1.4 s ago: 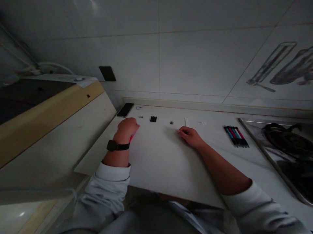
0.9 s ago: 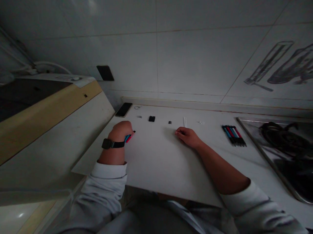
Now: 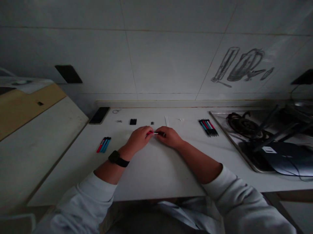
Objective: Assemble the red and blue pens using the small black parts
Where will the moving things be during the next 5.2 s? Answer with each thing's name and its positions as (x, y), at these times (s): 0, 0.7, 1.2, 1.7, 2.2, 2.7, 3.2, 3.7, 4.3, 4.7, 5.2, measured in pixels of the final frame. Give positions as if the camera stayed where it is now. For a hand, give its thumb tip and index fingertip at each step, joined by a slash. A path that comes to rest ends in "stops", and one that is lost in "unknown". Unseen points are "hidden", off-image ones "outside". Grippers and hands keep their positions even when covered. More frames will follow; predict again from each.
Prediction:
red pen barrel: (154, 133) (151, 128) (149, 128) (151, 129) (150, 130) (149, 129) (154, 133) stops
white ink refill: (167, 122) (167, 122) (167, 122) (167, 122) (167, 123) (168, 124) (169, 125) (167, 123) (160, 129) (159, 126) (161, 129)
left hand: (153, 134)/(153, 134) (153, 128)/(151, 129) (151, 126)/(150, 127) (152, 128)/(151, 128) (152, 128)/(152, 128) (151, 127)/(151, 128) (156, 135)/(156, 134) stops
right hand: (157, 136)/(155, 133) (155, 135)/(156, 140) (172, 125)/(168, 122) (172, 127)/(168, 126) (165, 135)/(165, 135) (167, 135)/(166, 136) (171, 119)/(172, 120) (169, 120)/(171, 121) (160, 131)/(161, 131) (178, 117)/(178, 115) (162, 131)/(161, 128)

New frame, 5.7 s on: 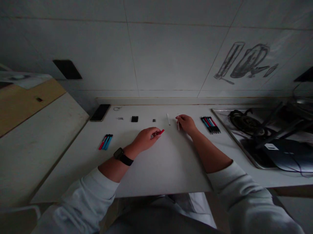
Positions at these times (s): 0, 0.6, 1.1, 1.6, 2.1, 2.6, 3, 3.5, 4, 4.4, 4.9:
red pen barrel: (159, 133) (160, 133) (160, 134) (160, 133) (157, 131) (159, 131) (163, 126) (162, 137) stops
white ink refill: (179, 125) (169, 123) stops
small white clicker piece: hidden hidden (190, 117) (188, 116) (165, 127) (161, 127) hidden hidden hidden hidden hidden
left hand: (160, 135)/(161, 134) (160, 137)/(162, 135) (160, 137)/(161, 136) (159, 136)/(161, 135) (158, 134)/(160, 132) (159, 134)/(161, 132) (160, 133)/(160, 132) (141, 122)/(142, 119) (121, 121)/(122, 116) (122, 122)/(124, 119) (128, 120)/(128, 121)
right hand: (176, 116)/(177, 119) (190, 118)/(188, 114) (188, 118)/(187, 116) (187, 114)/(186, 114) (165, 127)/(164, 127) (163, 130)/(160, 128) (164, 126)/(164, 126) (161, 138)/(160, 139) (160, 141)/(159, 138) (160, 140)/(158, 128) (160, 138)/(158, 127)

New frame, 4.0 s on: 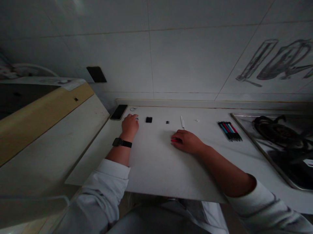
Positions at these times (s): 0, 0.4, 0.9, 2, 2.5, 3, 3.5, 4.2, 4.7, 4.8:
black pen grip section: (151, 120) (151, 120) (151, 120) (152, 120) (156, 118) (174, 125) (174, 128) stops
small silver pen tip: hidden hidden (142, 119) (142, 116) (141, 117) (141, 125) (160, 120) (168, 128) stops
left hand: (137, 121)/(138, 116) (138, 122)/(139, 119) (143, 121)/(142, 121) (141, 115)/(142, 118) (140, 114)/(141, 118) (141, 123)/(140, 128) (161, 122)/(159, 122) (168, 129)/(167, 127) stops
right hand: (173, 143)/(172, 140) (173, 142)/(171, 130) (173, 140)/(171, 129) (155, 121)/(154, 121) (157, 119)/(156, 119) (175, 127)/(172, 127) (175, 127)/(176, 127) (174, 130)/(173, 128) stops

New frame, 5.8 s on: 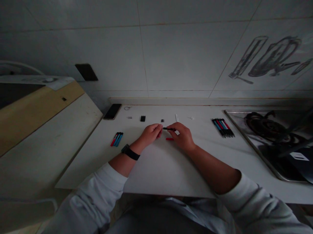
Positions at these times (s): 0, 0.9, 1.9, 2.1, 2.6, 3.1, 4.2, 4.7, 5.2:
black pen grip section: (166, 129) (165, 128) (167, 129) (163, 131) (159, 122) (159, 122) (164, 128) (165, 128) (166, 127)
small metal spring: hidden hidden hidden hidden hidden (165, 121) (173, 123) (169, 125) hidden
left hand: (162, 125)/(161, 134) (161, 128)/(162, 128) (162, 130)/(163, 131) (165, 134)/(164, 131) (156, 124)/(157, 128) (156, 124)/(157, 128) (161, 130)/(162, 130) (163, 130)/(163, 130) (164, 130)/(164, 132)
right hand: (169, 130)/(167, 129) (169, 130)/(169, 128) (169, 130)/(168, 131) (168, 132)/(167, 132) (174, 122)/(171, 121) (169, 122)/(165, 122) (175, 124)/(173, 123) (170, 125)/(171, 126) (170, 125)/(171, 124)

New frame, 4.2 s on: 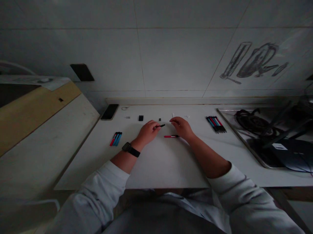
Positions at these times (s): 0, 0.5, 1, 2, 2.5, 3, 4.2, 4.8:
white ink refill: hidden hidden hidden (175, 123) (175, 124) (175, 118) (174, 117) (165, 118)
right hand: (172, 122)/(170, 122) (168, 123)/(169, 124) (168, 123)/(169, 123) (180, 123)/(176, 123) (178, 129)/(177, 129) (177, 117)/(176, 116) (176, 117)/(176, 117) (172, 125)/(170, 125)

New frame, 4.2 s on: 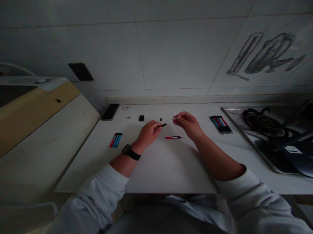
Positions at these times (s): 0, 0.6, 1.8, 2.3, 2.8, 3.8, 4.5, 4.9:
red pen barrel: (173, 137) (173, 137) (177, 121) (171, 127) stops
white ink refill: (176, 118) (166, 118) (167, 122) (166, 127) hidden hidden hidden hidden
right hand: (177, 117)/(178, 118) (173, 126)/(171, 125) (176, 122)/(175, 122) (172, 127)/(170, 127) (171, 128)/(169, 129) stops

